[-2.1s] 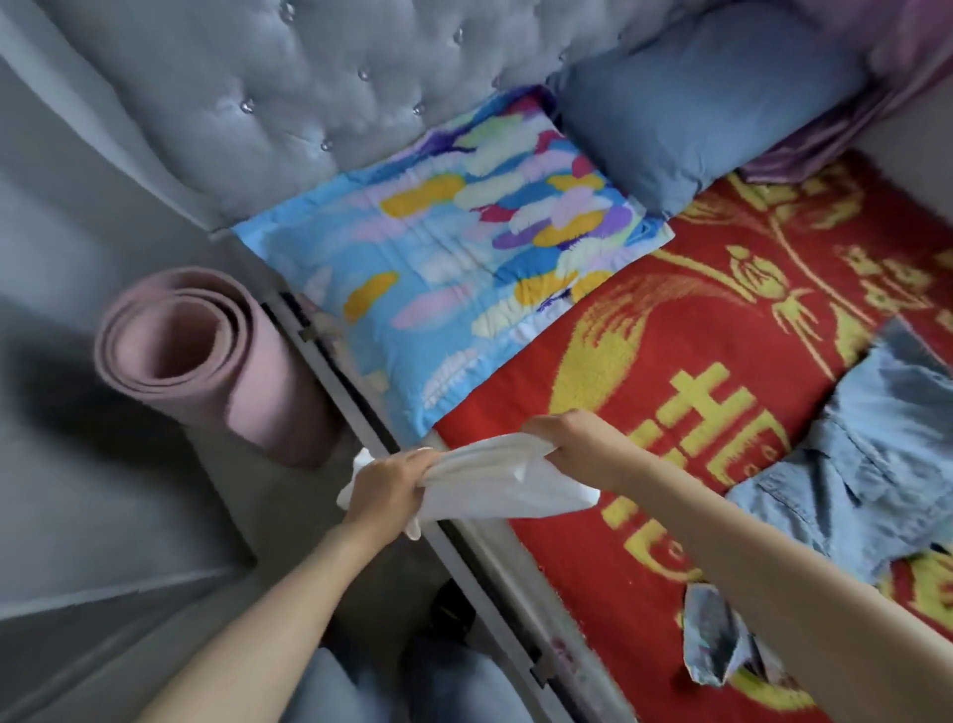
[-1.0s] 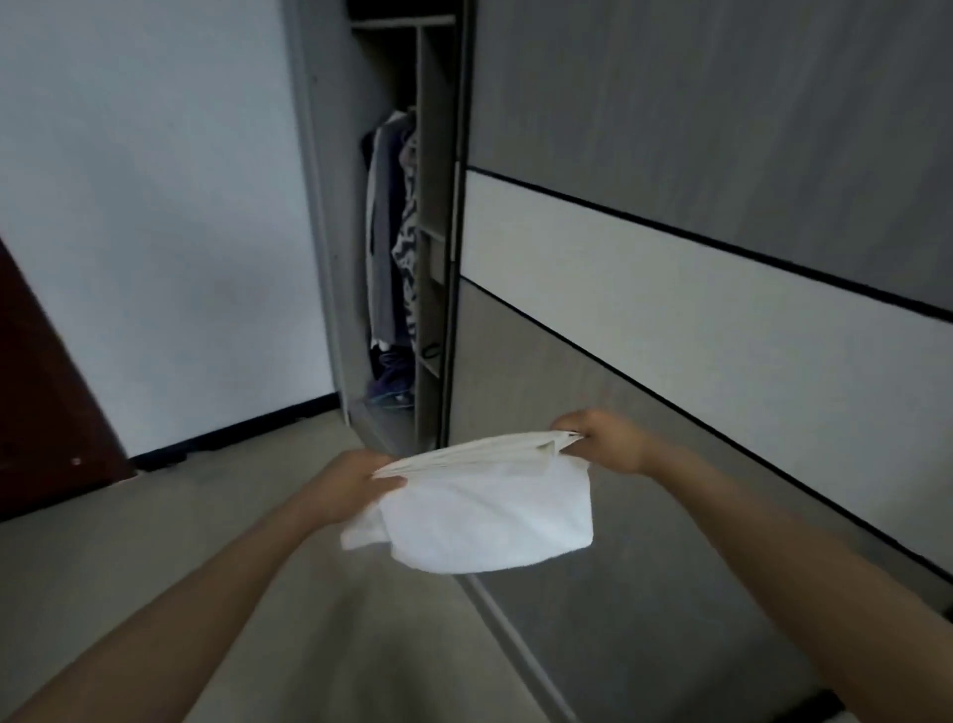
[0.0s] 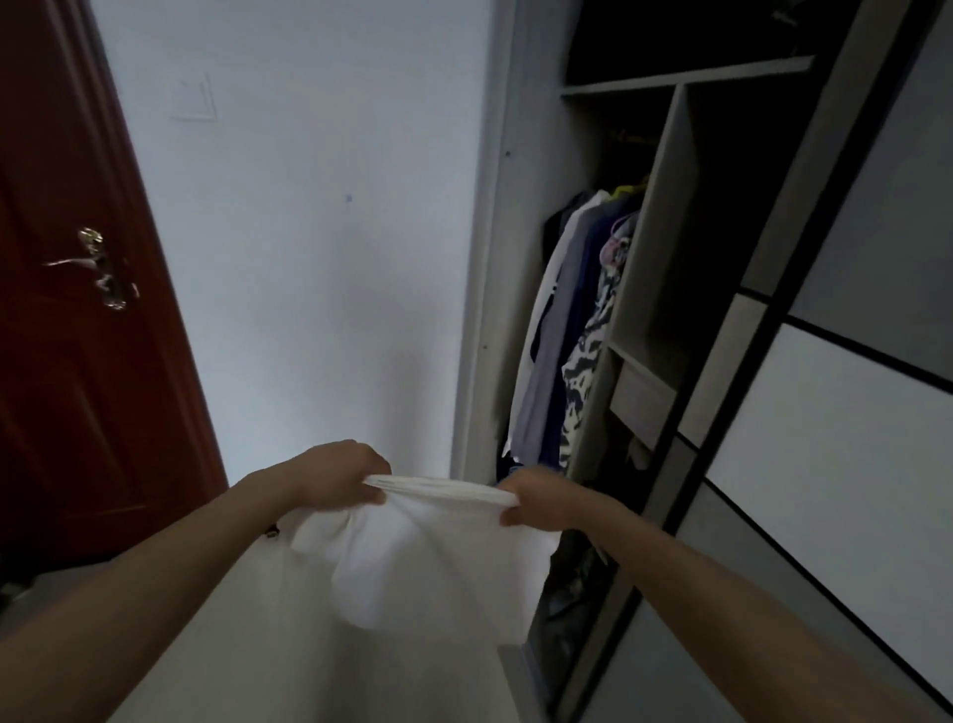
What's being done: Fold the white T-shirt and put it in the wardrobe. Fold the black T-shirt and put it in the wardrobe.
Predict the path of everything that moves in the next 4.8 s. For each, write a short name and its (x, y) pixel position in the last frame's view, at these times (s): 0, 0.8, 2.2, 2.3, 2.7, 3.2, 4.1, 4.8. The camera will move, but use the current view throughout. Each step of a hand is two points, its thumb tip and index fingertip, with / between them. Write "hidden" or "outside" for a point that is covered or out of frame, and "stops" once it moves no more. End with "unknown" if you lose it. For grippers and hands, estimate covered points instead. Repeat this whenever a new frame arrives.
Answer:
white T-shirt: (439, 559) (562, 332) (703, 322) (703, 323) (724, 322) (721, 309) (675, 293) hidden
left hand: (385, 490)/(374, 488) (519, 307)/(509, 300) (681, 385)/(712, 349) (676, 386)/(712, 352) (721, 372)/(742, 352) (726, 363)/(735, 348) (605, 430)/(635, 419) outside
right hand: (501, 514)/(496, 509) (608, 299)/(610, 298) (741, 356)/(781, 363) (741, 354)/(780, 363) (770, 349)/(799, 354) (779, 347)/(803, 355) (591, 458)/(624, 445) outside

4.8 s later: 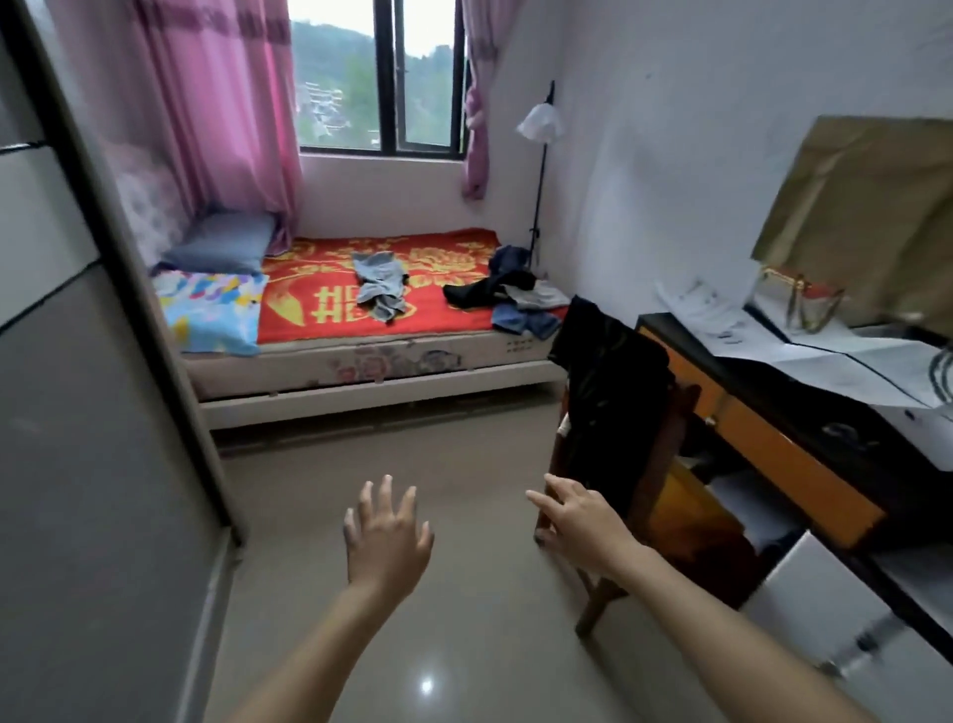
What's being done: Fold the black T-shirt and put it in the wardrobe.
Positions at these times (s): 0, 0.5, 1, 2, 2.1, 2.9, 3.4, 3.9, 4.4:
black T-shirt: (608, 388) (608, 388) (608, 388) (609, 335) (611, 317) (584, 292) (463, 276) (410, 245) (410, 231)
left hand: (427, 517)/(411, 479) (424, 411)/(416, 390) (489, 398)/(484, 377) (576, 318)/(566, 292) (594, 318)/(587, 284) (529, 249)/(536, 243) (390, 246)/(369, 238) (412, 247)/(389, 241) (410, 235)/(413, 239)
right hand: (534, 525)/(523, 480) (582, 417)/(587, 393) (607, 403)/(615, 381) (633, 264)/(636, 271) (637, 236)/(639, 240) (737, 180)/(733, 183) (551, 170)/(550, 178) (393, 159)/(396, 167) (433, 131)/(429, 134)

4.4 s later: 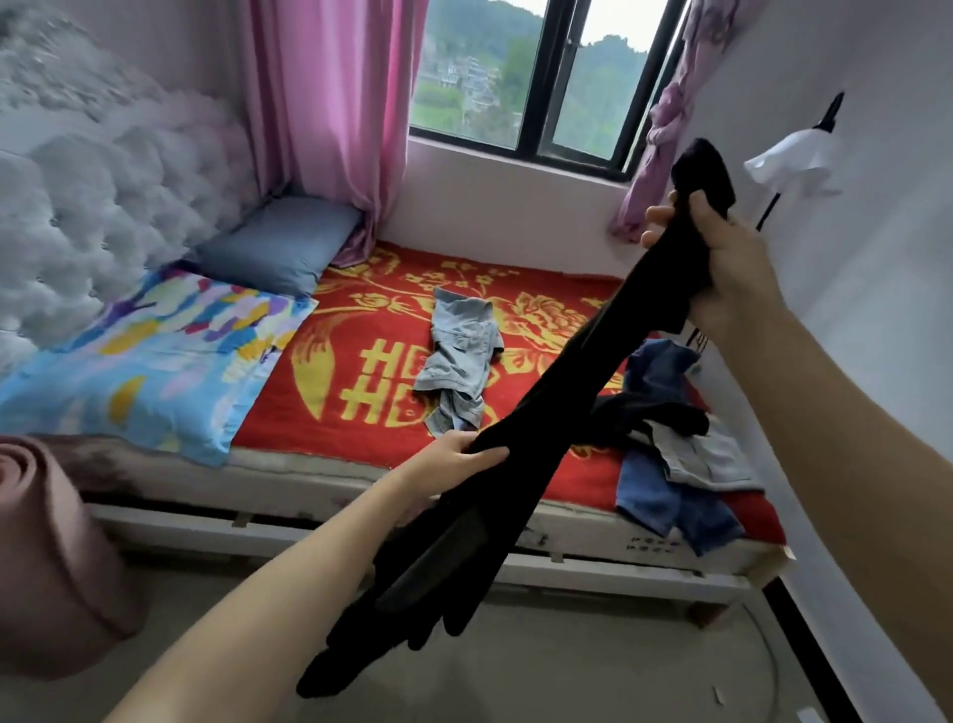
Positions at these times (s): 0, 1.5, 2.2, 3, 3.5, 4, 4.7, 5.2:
black T-shirt: (514, 462) (421, 334) (492, 293) (466, 274) (416, 300) (358, 322) (345, 390) (347, 391)
left hand: (511, 452)/(515, 459) (449, 257)/(447, 265) (450, 316)/(452, 318) (372, 188)/(370, 193) (308, 199)/(300, 200) (269, 228)/(264, 229) (290, 416)/(262, 410) (283, 449)/(263, 441)
right hand: (684, 194)/(666, 202) (446, 281)/(441, 278) (531, 184)/(527, 185) (560, 211)/(555, 212) (503, 233)/(500, 237) (431, 239)/(434, 252) (402, 402)/(420, 395) (420, 435)/(431, 419)

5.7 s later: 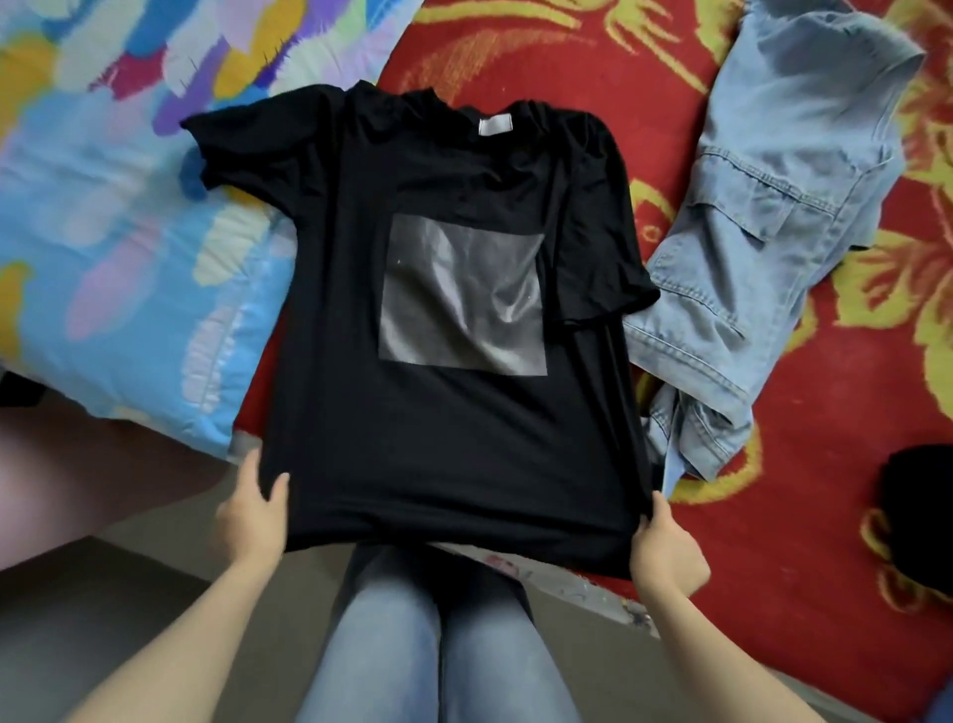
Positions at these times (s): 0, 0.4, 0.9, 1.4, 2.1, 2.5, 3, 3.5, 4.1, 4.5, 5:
black T-shirt: (459, 321) (461, 328) (467, 332) (464, 328) (457, 318) (457, 318) (439, 295) (450, 314) (444, 319) (436, 304) (427, 278)
left hand: (280, 475)/(254, 453) (337, 411)/(296, 366) (417, 301)/(402, 244) (411, 251)/(399, 199) (388, 269)/(373, 229) (322, 235)/(297, 179) (240, 162)/(230, 163) (374, 253)/(377, 189) (295, 269)/(291, 262) (305, 290)/(317, 253) (308, 259)/(317, 230)
right hand: (659, 521)/(653, 495) (600, 407)/(622, 383) (620, 297)/(634, 314) (805, 207)/(812, 205) (507, 241)/(515, 191) (548, 296)/(562, 269) (443, 237)/(461, 204) (475, 187)/(494, 189) (414, 232)/(417, 199) (381, 152)/(385, 123) (421, 70)/(418, 60)

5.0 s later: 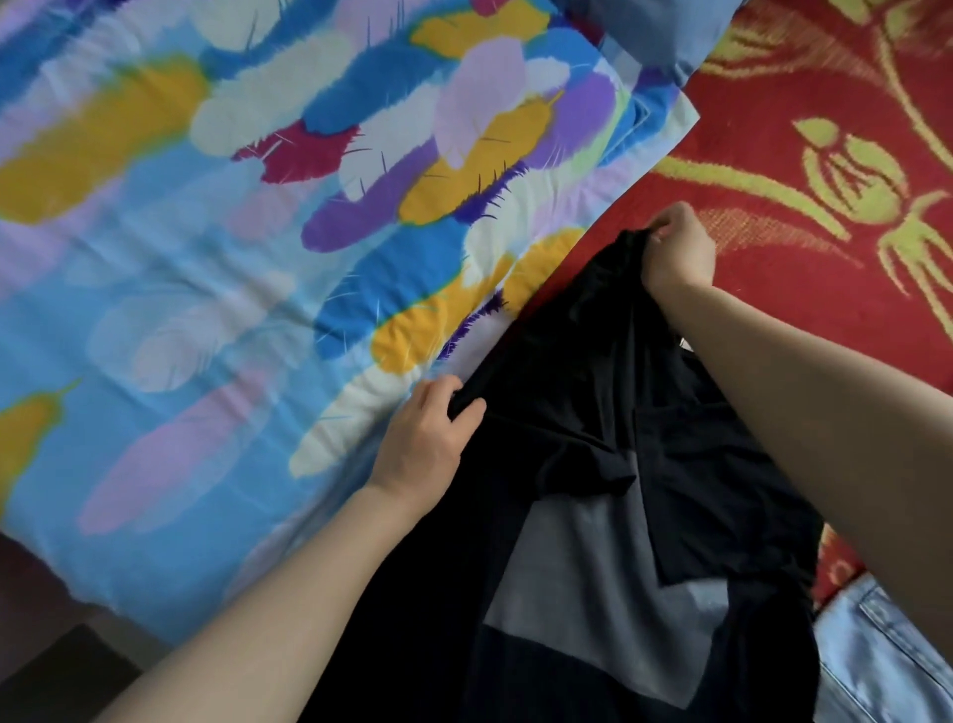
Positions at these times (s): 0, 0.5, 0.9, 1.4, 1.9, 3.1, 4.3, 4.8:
black T-shirt: (588, 522) (591, 538) (599, 553) (616, 556) (630, 504) (648, 676) (595, 678) (597, 662)
left hand: (434, 433)/(462, 407) (492, 469)/(517, 429) (497, 484)/(512, 477) (529, 444)/(552, 382) (597, 280)/(595, 210) (502, 421)/(551, 411) (533, 453)/(566, 378) (518, 375)/(519, 372)
right hand: (660, 242)/(655, 223) (570, 406)/(599, 366) (654, 395)/(653, 405) (736, 425)/(758, 384) (792, 402)/(830, 347) (903, 644)/(902, 616) (787, 601)/(802, 532) (859, 563)/(855, 543)

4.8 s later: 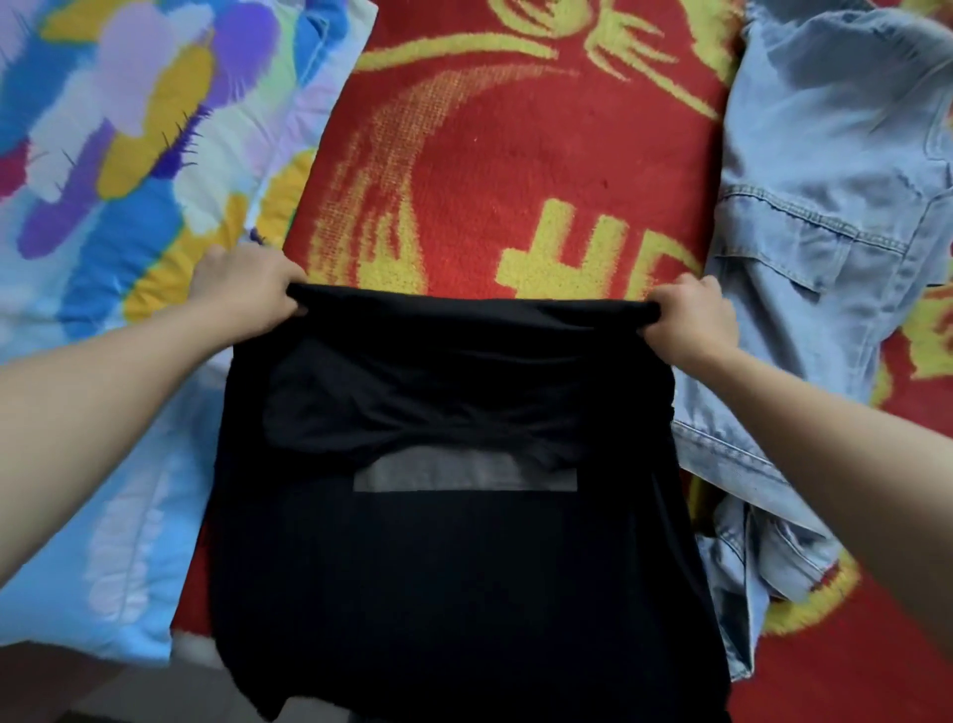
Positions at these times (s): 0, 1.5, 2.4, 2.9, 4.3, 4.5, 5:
black T-shirt: (462, 499) (464, 522) (456, 593) (465, 590) (262, 594) (289, 560) (289, 560)
left hand: (291, 293)/(296, 293) (321, 420)/(320, 369) (293, 676)/(306, 616) (394, 593)/(376, 517) (83, 711)/outside (310, 657)/(264, 575) (256, 704)/(291, 573)
right hand: (656, 319)/(653, 307) (629, 439)/(636, 416) (599, 654)/(623, 637) (586, 584)/(608, 513) (266, 577)/(300, 512) (338, 680)/(310, 596) (449, 642)/(359, 622)

